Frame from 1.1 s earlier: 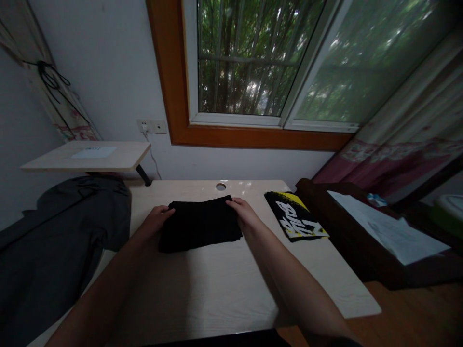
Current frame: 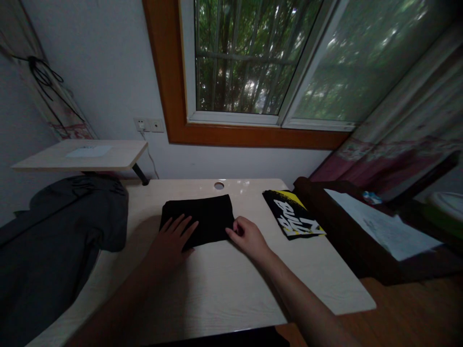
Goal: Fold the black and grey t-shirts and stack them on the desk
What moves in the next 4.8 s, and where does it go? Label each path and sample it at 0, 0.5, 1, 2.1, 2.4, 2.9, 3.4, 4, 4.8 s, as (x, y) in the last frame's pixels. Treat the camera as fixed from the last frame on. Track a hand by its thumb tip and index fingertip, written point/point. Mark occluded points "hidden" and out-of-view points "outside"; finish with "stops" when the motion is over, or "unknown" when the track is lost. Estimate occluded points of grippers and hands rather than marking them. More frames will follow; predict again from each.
left hand: (192, 246)/(198, 222) (180, 246)/(190, 229) (186, 224)/(190, 214) (155, 215)/(156, 206) (156, 213)/(158, 206) (166, 216)/(162, 202) (167, 224)/(159, 204) (159, 209)/(157, 202) (182, 236)/(190, 221)
right hand: (228, 230)/(236, 232) (243, 229)/(242, 230) (225, 210)/(219, 200) (234, 210)/(232, 201) (238, 207)/(234, 202) (234, 210)/(230, 209) (235, 210)/(232, 206) (232, 229)/(233, 230) (222, 237)/(226, 239)

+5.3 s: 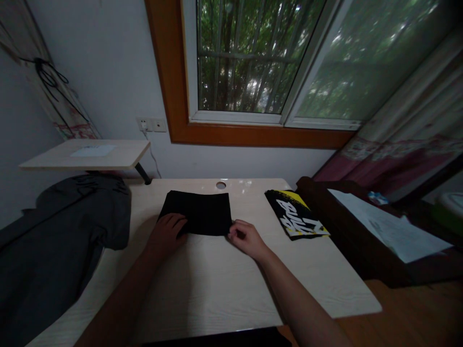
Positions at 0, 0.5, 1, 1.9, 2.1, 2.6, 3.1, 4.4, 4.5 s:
left hand: (183, 233)/(189, 222) (170, 219)/(172, 211) (167, 218)/(166, 207) (163, 215)/(161, 210) (160, 214)/(160, 209) (163, 215)/(169, 208) (191, 210)/(193, 198) (151, 214)/(156, 201) (151, 213)/(156, 201)
right hand: (230, 235)/(232, 238) (230, 227)/(231, 217) (230, 226)/(224, 223) (224, 237)/(223, 221) (227, 231)/(225, 223) (232, 224)/(227, 223) (202, 216)/(202, 200) (220, 202)/(221, 195) unknown

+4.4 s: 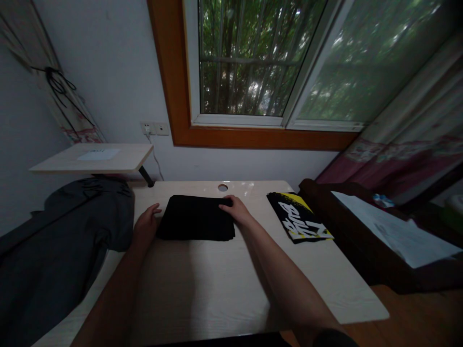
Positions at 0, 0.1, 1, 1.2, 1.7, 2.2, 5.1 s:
plain black t-shirt: (197, 218) (197, 218) (205, 233) (208, 235) (209, 234) (211, 237) (302, 213)
left hand: (154, 216)/(159, 204) (154, 215)/(159, 204) (174, 216)/(170, 207) (188, 220)/(180, 204) (197, 224)/(179, 203) (193, 226)/(177, 203) (202, 233)/(203, 219)

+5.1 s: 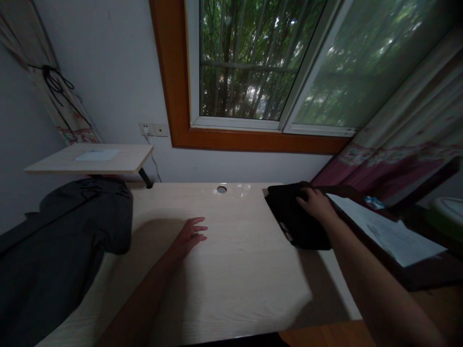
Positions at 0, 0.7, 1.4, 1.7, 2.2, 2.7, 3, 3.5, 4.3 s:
left hand: (204, 234)/(204, 221) (203, 235)/(206, 227) (204, 234)/(206, 227) (204, 234)/(207, 227) (206, 233)/(208, 230) stops
right hand: (295, 199)/(299, 193) (285, 211)/(288, 212) (272, 219)/(271, 204) (274, 217)/(268, 205) (284, 204)/(286, 196) (284, 195)/(287, 189) (282, 196)/(285, 191) (287, 216)/(284, 206) (283, 229)/(281, 213)

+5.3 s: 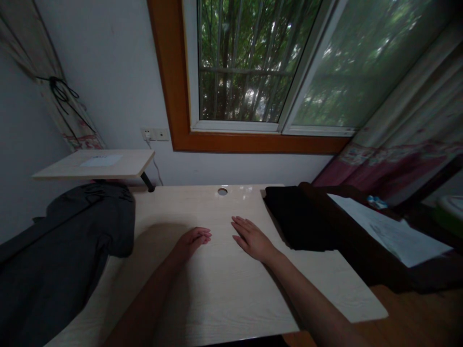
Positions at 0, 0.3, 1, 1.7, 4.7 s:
grey t-shirt: (65, 251) (65, 251) (65, 251) (65, 251) (84, 243)
left hand: (208, 236)/(210, 234) (207, 236)/(209, 234) (206, 236)/(208, 233) (205, 236)/(208, 233) (81, 233)/(84, 228)
right hand: (236, 238)/(230, 223) (237, 236)/(231, 223) (250, 226)/(242, 220) (250, 228)/(242, 222) (250, 232)/(241, 229)

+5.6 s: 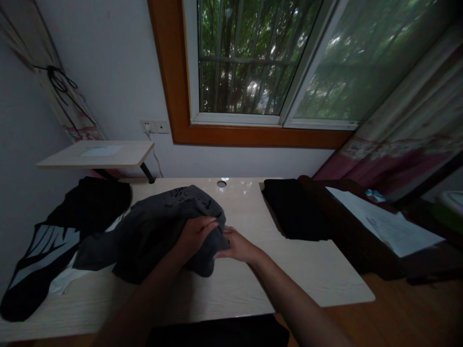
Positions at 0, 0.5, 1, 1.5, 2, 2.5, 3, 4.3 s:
grey t-shirt: (165, 229) (192, 221) (214, 218) (207, 214) (208, 211) (208, 223) (195, 238) (204, 248)
left hand: (216, 224)/(220, 225) (193, 229)/(202, 216) (180, 245)/(183, 230) (145, 218)/(144, 202) (140, 216)/(143, 212) (181, 266)/(177, 269) (221, 278)/(221, 279) (175, 239)/(177, 235)
right hand: (214, 257)/(214, 245) (267, 206)/(264, 203) unknown

